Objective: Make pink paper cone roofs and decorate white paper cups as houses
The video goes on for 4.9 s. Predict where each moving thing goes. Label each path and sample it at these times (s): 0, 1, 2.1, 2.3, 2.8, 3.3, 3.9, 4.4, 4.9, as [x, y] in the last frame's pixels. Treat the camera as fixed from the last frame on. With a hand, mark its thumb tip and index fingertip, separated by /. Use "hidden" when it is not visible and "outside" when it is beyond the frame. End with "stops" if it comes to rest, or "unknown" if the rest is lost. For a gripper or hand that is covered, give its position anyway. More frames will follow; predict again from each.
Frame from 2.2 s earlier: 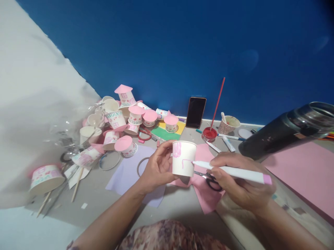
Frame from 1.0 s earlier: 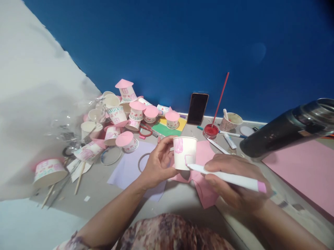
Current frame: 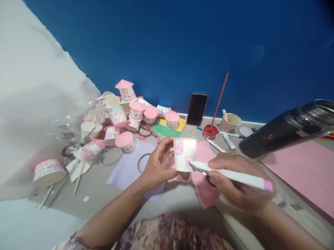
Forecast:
white marker with pink end: [231, 175] [238, 172] [233, 176] [236, 176] [233, 178] [235, 177] [235, 177] [237, 174] [241, 174]
left hand: [185, 173]/[176, 141] [184, 174]/[175, 140] [184, 175]/[177, 142] [184, 176]/[177, 142] [185, 177]/[179, 143] [185, 177]/[179, 143] [185, 178]/[179, 143] [186, 181]/[180, 144] [188, 184]/[181, 144]
right hand: [214, 166]/[208, 174] [217, 165]/[215, 177] [215, 168]/[213, 183] [217, 168]/[213, 182] [214, 169]/[213, 184] [215, 169]/[213, 183] [217, 169]/[213, 182] [216, 168]/[214, 181] [218, 165]/[218, 184]

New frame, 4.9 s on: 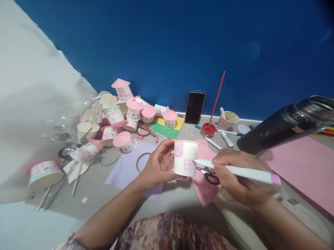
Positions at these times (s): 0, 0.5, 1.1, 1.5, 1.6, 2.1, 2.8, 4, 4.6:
white marker with pink end: [237, 171] [242, 167] [234, 171] [235, 168] [234, 170] [231, 170] [226, 173] [228, 178] [230, 178]
left hand: [185, 183]/[178, 143] [183, 178]/[176, 141] [183, 180]/[177, 142] [183, 181]/[176, 141] [182, 179]/[176, 142] [186, 181]/[180, 144] [184, 180]/[180, 144] [182, 173]/[175, 141] [183, 175]/[175, 142]
right hand: [214, 163]/[215, 181] [220, 161]/[218, 170] [215, 164]/[212, 176] [215, 164]/[213, 175] [215, 165]/[212, 177] [214, 164]/[208, 174] [207, 165]/[206, 179] [209, 170]/[205, 181] [209, 170]/[207, 182]

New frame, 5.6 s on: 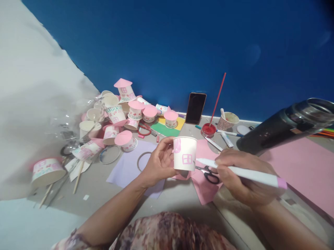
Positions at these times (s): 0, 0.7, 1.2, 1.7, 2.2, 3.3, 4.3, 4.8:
white paper cup with pink drawings: [185, 153] [185, 157] [181, 142] [177, 145] [179, 140] [172, 144] stops
white marker with pink end: [241, 172] [209, 143] [200, 159] [207, 159] [245, 110] [224, 147] [233, 142] [231, 143]
white marker with teal end: hidden hidden hidden hidden hidden hidden [192, 127] [195, 142]
blue marker cap: hidden hidden hidden hidden hidden hidden [183, 123] [185, 134]
left hand: [184, 173]/[176, 141] [183, 170]/[178, 137] [186, 160]/[176, 139] [180, 154]/[170, 136] [175, 146]/[175, 129] [183, 135]/[184, 137] [189, 123]/[188, 122] [169, 149]/[166, 144]
right hand: [218, 165]/[215, 172] [200, 145]/[198, 141] [192, 154]/[189, 153] [198, 156]/[193, 153] [249, 100]/[238, 108] [226, 139]/[221, 146] [242, 136]/[232, 138] [239, 137]/[234, 140]

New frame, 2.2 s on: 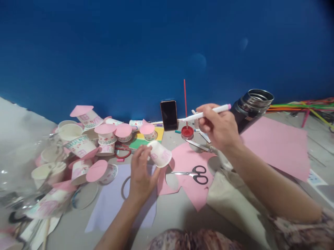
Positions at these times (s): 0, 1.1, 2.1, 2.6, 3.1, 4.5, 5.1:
white paper cup with pink drawings: [160, 154] [155, 160] stops
white marker with pink end: [207, 113] [205, 147] [211, 139] [210, 141] [204, 137] [183, 173] [182, 174]
pink marker cap: [140, 157] [140, 157] [140, 157] [140, 157] [140, 157] [157, 170] [163, 170]
white marker with teal end: hidden hidden [171, 137] [178, 150] stops
blue marker cap: hidden hidden [161, 135] [166, 144] stops
left hand: [157, 163]/[151, 147] [164, 148]/[165, 149] [164, 136]/[164, 135] [148, 171]/[145, 167] [130, 200]/[133, 197] [155, 167]/[153, 169] [161, 168]/[161, 168]
right hand: [204, 107]/[200, 114] [201, 142]/[200, 148] [213, 136]/[207, 139] [211, 136]/[209, 139] [204, 143]/[203, 142] [187, 175]/[181, 175] [182, 176]/[178, 178]

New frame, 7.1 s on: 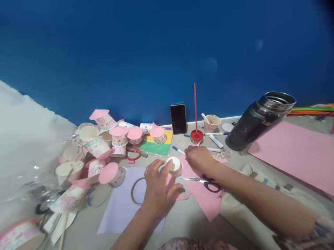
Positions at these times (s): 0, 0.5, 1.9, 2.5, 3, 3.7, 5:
white paper cup with pink drawings: [174, 166] [173, 169] [171, 154] [177, 157] [165, 157] [165, 165] [167, 168]
white marker with teal end: [182, 152] [190, 156] [206, 138] [194, 149] [217, 149] [202, 166] [197, 178]
blue marker cap: [175, 148] [174, 155] [136, 172] stops
left hand: [175, 177]/[171, 161] [172, 157]/[173, 154] [169, 163]/[164, 146] [178, 176]/[170, 145] [169, 171]/[158, 146] [168, 176]/[161, 151] [171, 182]/[164, 154]
right hand: [189, 157]/[189, 156] [196, 156]/[195, 157] [198, 133]/[197, 139] [184, 174]/[181, 143] [203, 150]/[194, 142] [190, 169]/[191, 168] [190, 181]/[185, 181]

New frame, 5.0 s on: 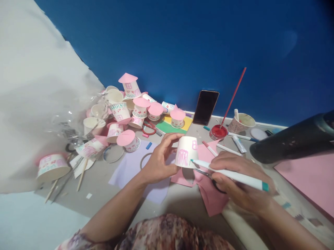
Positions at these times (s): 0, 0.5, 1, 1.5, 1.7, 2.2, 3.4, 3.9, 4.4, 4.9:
white marker with teal end: [230, 174] [236, 173] [241, 176] [246, 178] [248, 178] [247, 176] [247, 177] [251, 176] [229, 148] [211, 150]
left hand: [186, 167]/[185, 137] [187, 165]/[183, 136] [187, 167]/[183, 135] [187, 163]/[183, 133] [186, 162]/[182, 133] [189, 164]/[185, 136] [190, 166]/[185, 136] [191, 165]/[184, 135] [188, 170]/[183, 135] [190, 177]/[189, 137]
right hand: [214, 173]/[210, 171] [218, 172]/[215, 171] [221, 174]/[218, 171] [227, 173]/[224, 173] [227, 171]/[224, 174] [226, 171]/[224, 171] [227, 170]/[223, 174] [230, 171]/[227, 174] [210, 161]/[213, 138] [198, 174]/[200, 142]

